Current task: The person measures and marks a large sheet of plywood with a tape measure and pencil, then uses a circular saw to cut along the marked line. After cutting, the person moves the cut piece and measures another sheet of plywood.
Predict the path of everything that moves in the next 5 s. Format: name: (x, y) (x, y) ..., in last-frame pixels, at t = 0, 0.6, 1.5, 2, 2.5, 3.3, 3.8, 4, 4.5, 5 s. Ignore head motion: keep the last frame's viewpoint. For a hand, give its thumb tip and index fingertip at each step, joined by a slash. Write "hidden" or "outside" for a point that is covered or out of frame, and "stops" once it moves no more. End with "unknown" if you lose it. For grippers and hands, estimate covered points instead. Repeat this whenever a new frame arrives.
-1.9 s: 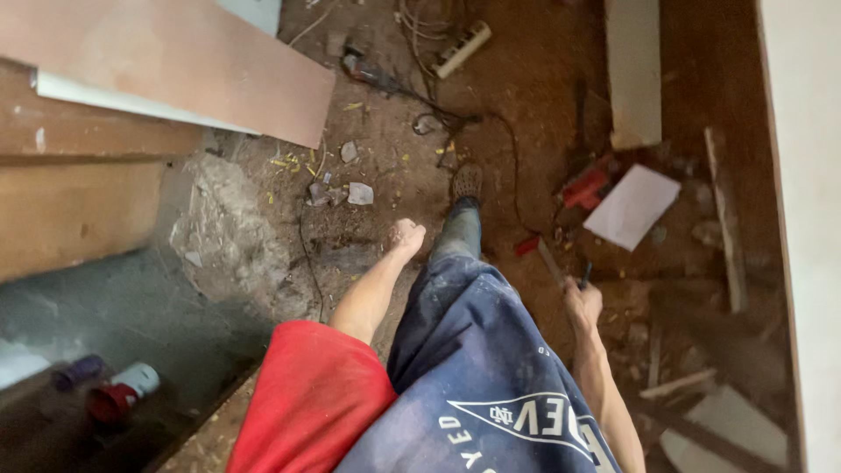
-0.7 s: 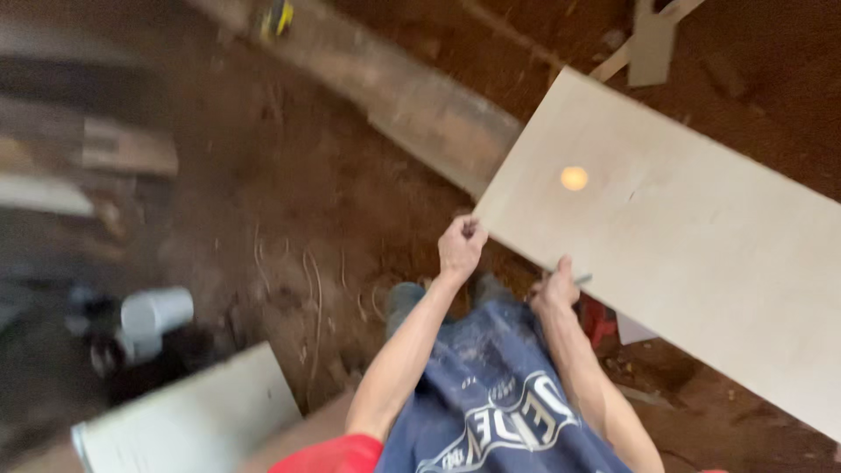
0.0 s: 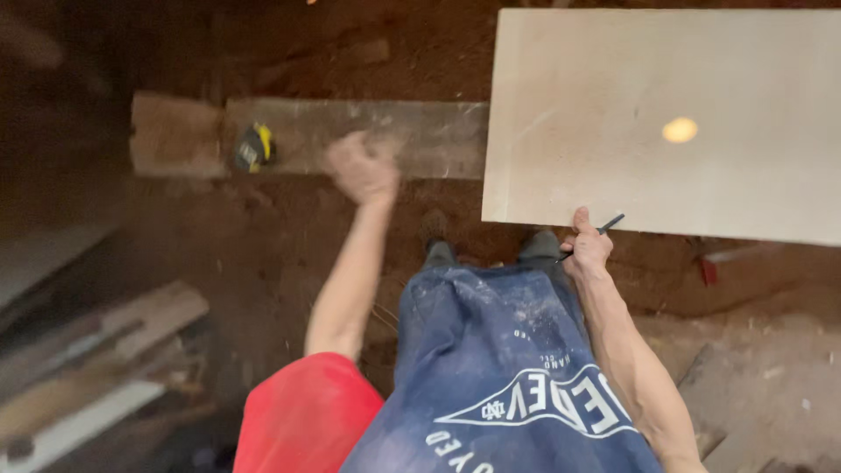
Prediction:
yellow and black tape measure: (256, 147) (403, 167) outside (805, 81) outside outside outside outside outside outside
dark pencil: (594, 235) (523, 215) (821, 214) (776, 78) (820, 59) outside outside outside outside outside
left hand: (381, 144)/(362, 138) (413, 167)/(393, 147) (561, 139)/(568, 152) (701, 164)/(684, 155) (711, 169)/(696, 158) outside outside outside outside outside
right hand: (583, 206)/(581, 217) (492, 213)/(513, 220) (814, 221)/(805, 205) (780, 84)/(775, 82) (822, 61)/(818, 61) outside outside outside outside outside

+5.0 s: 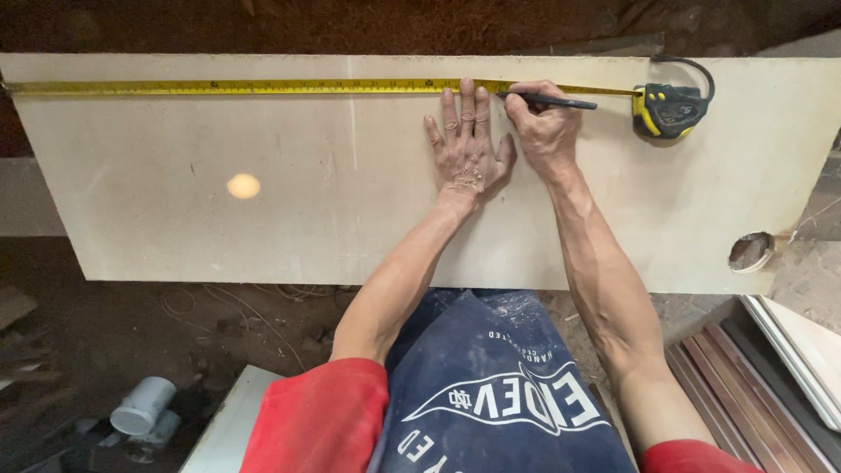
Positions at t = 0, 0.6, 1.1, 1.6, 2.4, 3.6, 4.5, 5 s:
yellow and black tape measure: (669, 110) (669, 110) (669, 110) (637, 133) (610, 275) (619, 289) (615, 319) (615, 319)
dark pencil: (548, 100) (547, 96) (561, 97) (632, 134) (600, 254) (611, 280) (525, 302) (520, 296)
left hand: (507, 144)/(477, 90) (507, 142)/(477, 88) (507, 142)/(477, 88) (491, 163)/(460, 120) (465, 277)/(443, 249) (452, 271)/(465, 259) (455, 279)/(470, 264) (458, 275)/(470, 260)
right hand: (510, 98)/(513, 92) (511, 97)/(512, 92) (529, 88)/(528, 87) (614, 121)/(624, 117) (581, 263)/(599, 241) (591, 284)/(607, 279) (494, 291)/(497, 285) (492, 288)/(494, 283)

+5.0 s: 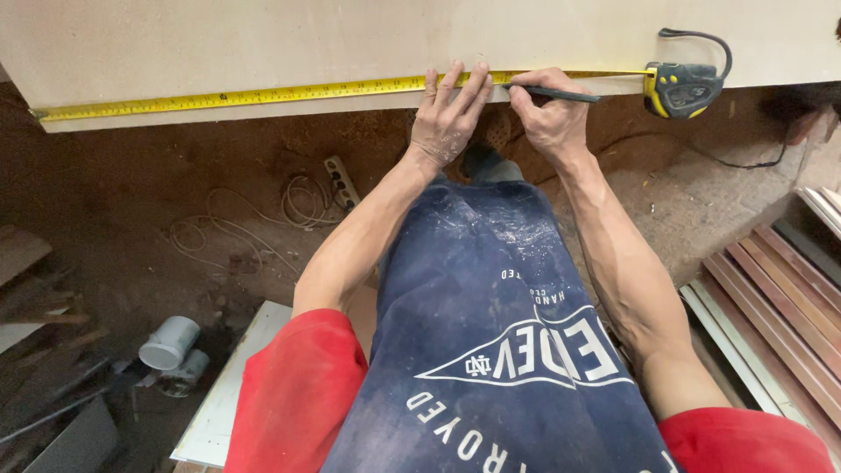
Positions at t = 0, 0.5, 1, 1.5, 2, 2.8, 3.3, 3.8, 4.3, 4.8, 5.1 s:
yellow and black tape measure: (682, 89) (682, 89) (682, 89) (670, 77) (580, 157) (627, 156) stops
dark pencil: (552, 93) (552, 90) (553, 85) (641, 97) hidden hidden hidden (574, 121) (745, 260) (489, 153) (489, 148)
try square with red handle: hidden hidden hidden (550, 119) (550, 119) (550, 119) (550, 119) (608, 104) (771, 224) (500, 37) (493, 30)
left hand: (472, 101)/(487, 76) (473, 102)/(487, 76) (474, 102)/(487, 76) (485, 108)/(489, 78) (550, 119)/(532, 100) (686, 186)/(665, 188) (566, 124)/(562, 115) (558, 132)/(551, 126) (696, 166)/(707, 154) (449, 111)/(470, 67) (435, 135)/(488, 88)
right hand: (515, 88)/(517, 81) (515, 86)/(516, 81) (515, 84)/(516, 81) (614, 74)/(670, 51) (564, 160)/(579, 154) (658, 145)/(646, 161) (533, 124)/(534, 125) (577, 112)/(589, 113) (768, 219)/(767, 218) (469, 117)/(470, 110) (470, 108)/(475, 100)

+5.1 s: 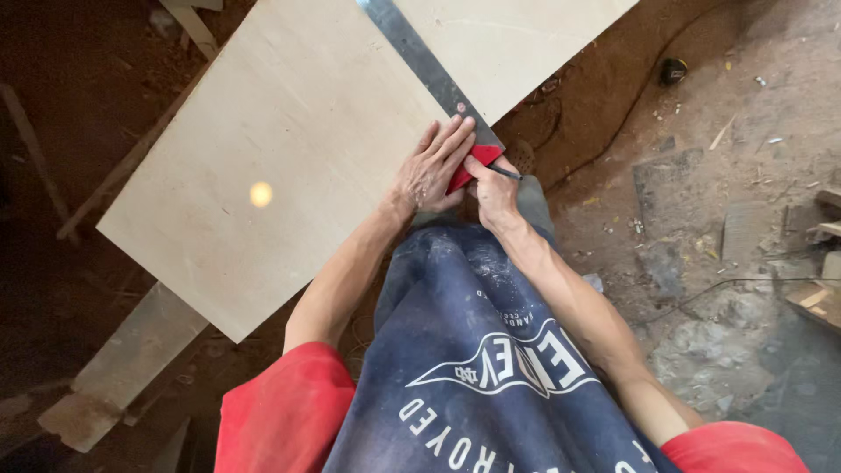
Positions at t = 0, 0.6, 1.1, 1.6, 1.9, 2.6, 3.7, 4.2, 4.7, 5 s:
dark pencil: (506, 172) (501, 175) (500, 177) (508, 168) (533, 118) outside (580, 102) (554, 16) (498, 13) (484, 16)
try square with red handle: (447, 95) (448, 92) (447, 92) (446, 89) (445, 83) (445, 80) (451, 97) (381, 42) outside (366, 0)
left hand: (456, 193)/(470, 134) (465, 186)/(472, 131) (465, 184)/(472, 130) (465, 188)/(471, 132) (461, 188)/(473, 131) (462, 191)/(476, 134) (475, 187)/(489, 148) (308, 20)/(309, 20) outside outside
right hand: (469, 156)/(470, 147) (471, 154)/(471, 147) (471, 155)/(472, 147) (489, 155)/(485, 155) (525, 108)/(519, 100) outside (565, 100)/(559, 98) outside/(536, 16) outside/(489, 9) outside/(478, 12)

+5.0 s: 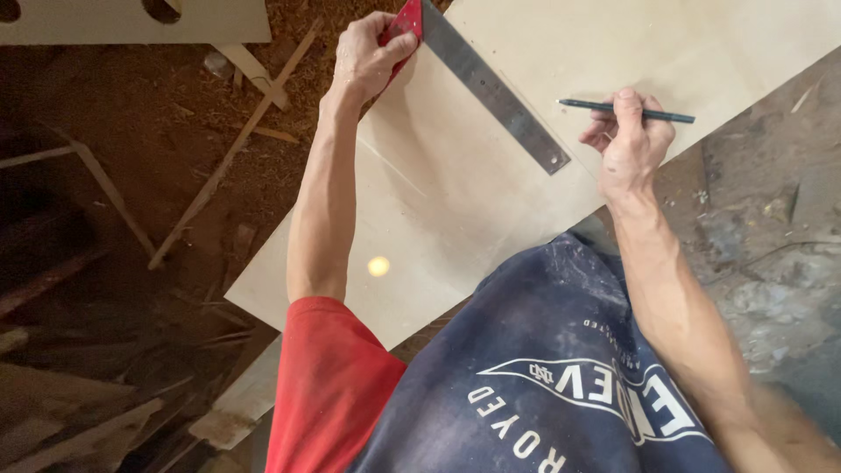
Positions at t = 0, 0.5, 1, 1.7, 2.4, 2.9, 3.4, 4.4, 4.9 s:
dark pencil: (626, 110) (608, 118) (606, 108) (522, 46) (539, 97) (496, 41) (590, 158) (676, 178) (638, 205)
try square with red handle: (473, 72) (477, 71) (477, 71) (468, 64) (475, 61) (471, 60) (476, 72) (506, 121) (571, 178)
left hand: (413, 35)/(401, 24) (417, 35)/(404, 28) (418, 33)/(404, 30) (419, 38)/(405, 27) (419, 35)/(405, 19) (421, 38)/(405, 25) (413, 36)/(398, 22) (497, 165)/(502, 167) (580, 247)/(583, 208)
right hand: (630, 89)/(615, 102) (610, 97)/(597, 112) (605, 90)/(593, 104) (507, 44)/(508, 34) (530, 97)/(528, 87) (485, 44)/(482, 39) (578, 156)/(578, 146) (654, 190)/(620, 186) (595, 214)/(620, 223)

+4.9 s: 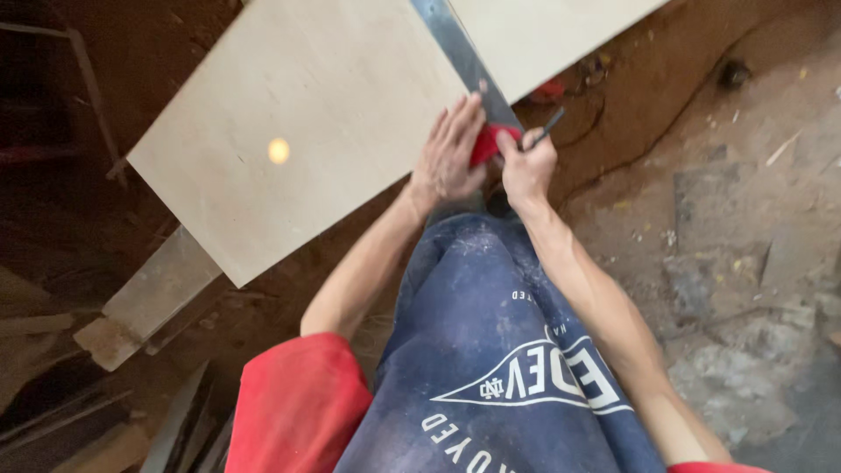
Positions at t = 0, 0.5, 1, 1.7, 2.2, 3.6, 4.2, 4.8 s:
dark pencil: (544, 130) (534, 130) (536, 131) (534, 128) (509, 43) hidden hidden hidden
try square with red handle: (476, 79) (478, 79) (475, 75) (469, 66) (459, 44) (831, 40) outside outside
left hand: (481, 166)/(479, 108) (469, 164)/(489, 112) (475, 165)/(491, 110) (478, 165)/(490, 109) (476, 163)/(485, 109) (816, 55)/(779, 74) outside outside
right hand: (503, 136)/(525, 149) (496, 132)/(513, 148) (498, 130)/(516, 147) (506, 128)/(516, 143) (496, 38)/(496, 43) (785, 41)/(775, 54) outside outside

